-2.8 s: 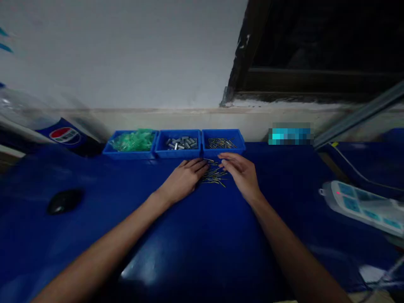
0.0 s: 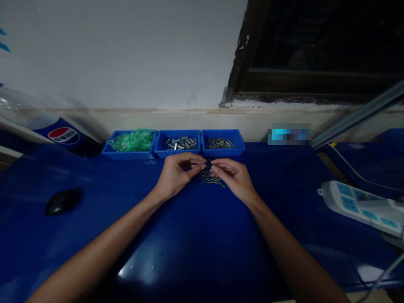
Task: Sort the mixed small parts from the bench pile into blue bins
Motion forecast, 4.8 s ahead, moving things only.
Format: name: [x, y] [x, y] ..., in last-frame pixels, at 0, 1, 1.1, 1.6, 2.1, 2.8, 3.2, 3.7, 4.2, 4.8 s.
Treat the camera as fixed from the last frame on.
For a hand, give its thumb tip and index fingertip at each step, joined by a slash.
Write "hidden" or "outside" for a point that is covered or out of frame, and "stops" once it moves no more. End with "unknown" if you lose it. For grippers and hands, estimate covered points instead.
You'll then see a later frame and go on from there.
left hand: [207, 166]/[206, 163] [202, 176]/[213, 175] [200, 175]/[210, 174] [201, 170]/[209, 168] [204, 165]/[206, 160] [202, 163]/[205, 160] [198, 174]/[213, 166] [196, 171]/[206, 164] [200, 166]/[209, 157] [208, 171]/[208, 160]
right hand: [212, 169]/[210, 164] [221, 159]/[220, 148] [222, 159]/[222, 149] [222, 161]/[220, 154] [212, 170]/[213, 164] [214, 167]/[213, 163] [222, 161]/[221, 149] [225, 160]/[223, 153] [221, 162]/[219, 156] [213, 170]/[213, 166]

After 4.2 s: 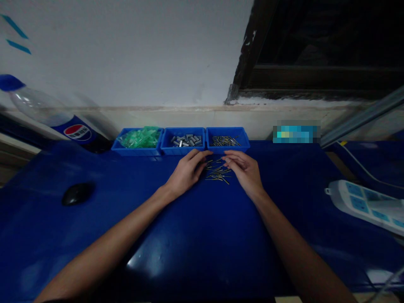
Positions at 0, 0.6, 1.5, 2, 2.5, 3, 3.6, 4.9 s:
left hand: [205, 163]/[213, 154] [212, 167]/[213, 157] [204, 164]/[212, 158] [212, 168]/[217, 157] [209, 173]/[218, 171] [206, 167]/[214, 165] [213, 166]/[212, 166] [206, 172]/[212, 170]
right hand: [225, 159]/[224, 153] [217, 167]/[217, 163] [223, 162]/[221, 152] [217, 170]/[215, 164] [225, 160]/[226, 143] [228, 158]/[227, 149] [218, 167]/[216, 161] [226, 159]/[226, 147]

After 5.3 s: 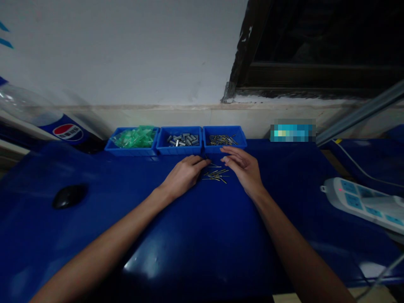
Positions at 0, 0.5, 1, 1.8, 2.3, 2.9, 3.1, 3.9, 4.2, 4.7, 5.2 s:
thin metal nail: hidden [210, 166] [216, 159] hidden hidden hidden hidden hidden hidden hidden hidden
right hand: [224, 159]/[222, 148] [213, 170]/[211, 166] [220, 162]/[219, 157] [224, 159]/[223, 149] [215, 169]/[213, 165] [222, 162]/[220, 145] [221, 163]/[220, 148] [214, 170]/[213, 163] [219, 164]/[218, 160] [221, 162]/[220, 148] [216, 167]/[213, 162]

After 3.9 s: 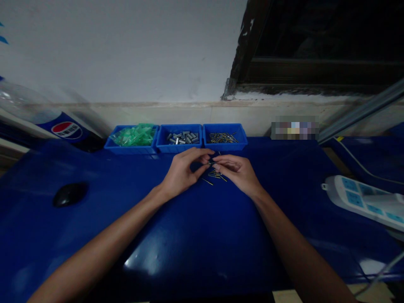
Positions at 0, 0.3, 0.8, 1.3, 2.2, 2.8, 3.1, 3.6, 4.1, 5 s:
left hand: [210, 166]/[214, 154] [207, 169]/[211, 162] [202, 168]/[212, 166] [209, 166]/[212, 158] [204, 172]/[211, 171] [211, 181]/[216, 179] [208, 175]/[209, 177] [209, 168]/[207, 166] [208, 167]/[206, 165] [205, 170]/[212, 169]
right hand: [214, 168]/[213, 161] [219, 163]/[218, 158] [221, 161]/[220, 146] [216, 165]/[213, 161] [223, 158]/[221, 145] [223, 158]/[221, 149] [223, 157]/[221, 149] [217, 164]/[215, 160] [219, 162]/[218, 157] [222, 159]/[220, 151]

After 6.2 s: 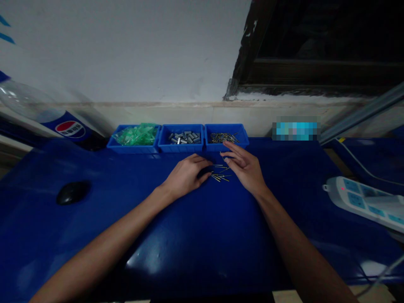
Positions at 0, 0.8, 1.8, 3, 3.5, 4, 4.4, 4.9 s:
left hand: [210, 173]/[214, 166] [202, 161]/[209, 159] [205, 160]/[207, 160] [202, 165]/[215, 157] [205, 167]/[213, 165] [210, 167]/[209, 158] [211, 168]/[208, 161] [208, 175]/[220, 172]
right hand: [225, 159]/[223, 142] [231, 155]/[227, 147] [224, 157]/[223, 141] [220, 166]/[213, 163] [222, 159]/[219, 152] [213, 163]/[212, 160] [213, 165]/[213, 162] [225, 158]/[225, 141]

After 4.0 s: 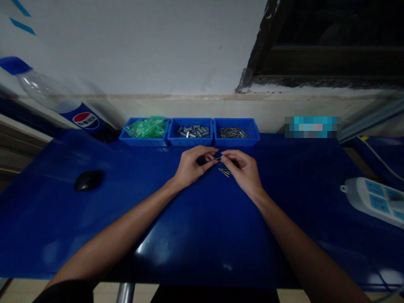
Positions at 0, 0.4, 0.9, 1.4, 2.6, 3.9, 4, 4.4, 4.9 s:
left hand: [219, 162]/[219, 152] [221, 163]/[217, 155] [217, 170]/[228, 167] [220, 169]/[226, 166] [217, 160]/[214, 142] [220, 167]/[222, 166] [220, 167]/[223, 166] [217, 162]/[219, 160] [214, 159]/[219, 155]
right hand: [222, 158]/[221, 155] [222, 160]/[222, 156] [235, 153]/[235, 135] [235, 154]/[234, 142] [227, 160]/[225, 155] [235, 154]/[235, 137] [236, 154]/[235, 138] [235, 154]/[235, 140] [234, 155]/[233, 142]

